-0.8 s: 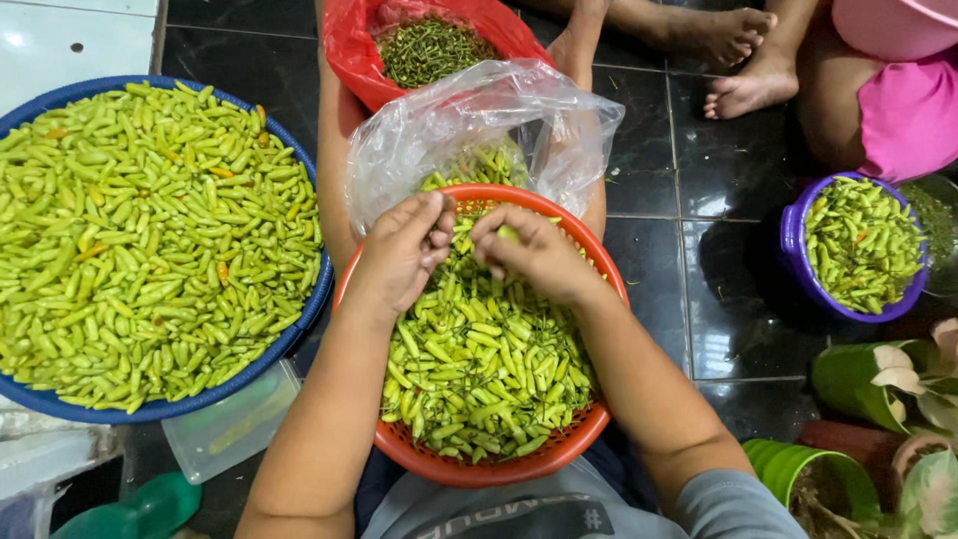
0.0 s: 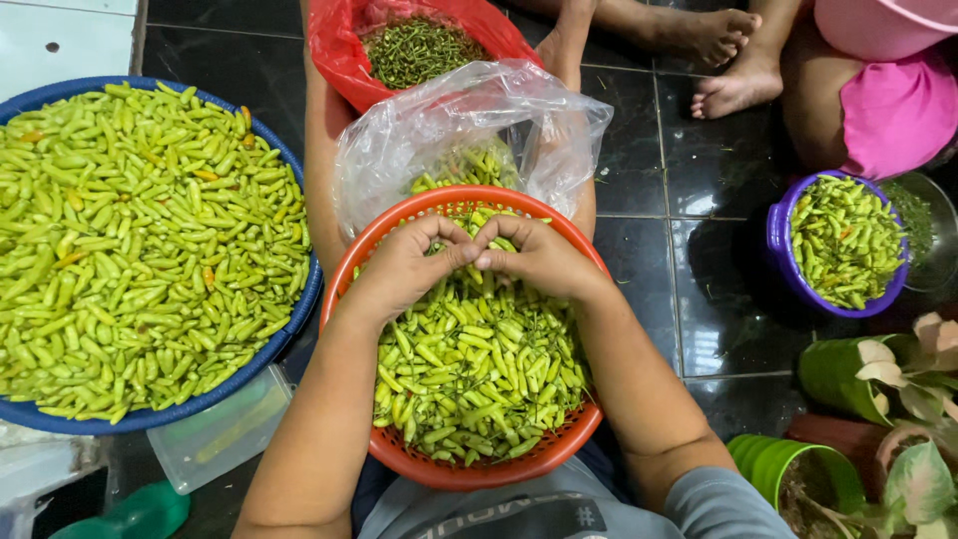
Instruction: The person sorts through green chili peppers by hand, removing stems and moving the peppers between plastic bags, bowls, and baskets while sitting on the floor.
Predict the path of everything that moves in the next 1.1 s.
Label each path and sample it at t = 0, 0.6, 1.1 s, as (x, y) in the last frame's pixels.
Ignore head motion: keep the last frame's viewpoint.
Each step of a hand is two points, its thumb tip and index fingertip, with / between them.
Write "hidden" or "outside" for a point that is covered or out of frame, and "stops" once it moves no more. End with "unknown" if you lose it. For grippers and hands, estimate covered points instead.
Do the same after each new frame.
small green chili pepper: (485, 247) (475, 223) (471, 227)
left hand: (480, 244)/(473, 235) (464, 226)/(462, 214) (443, 217)/(452, 223)
right hand: (474, 262)/(471, 252) (468, 237)/(471, 211) (470, 231)/(468, 211)

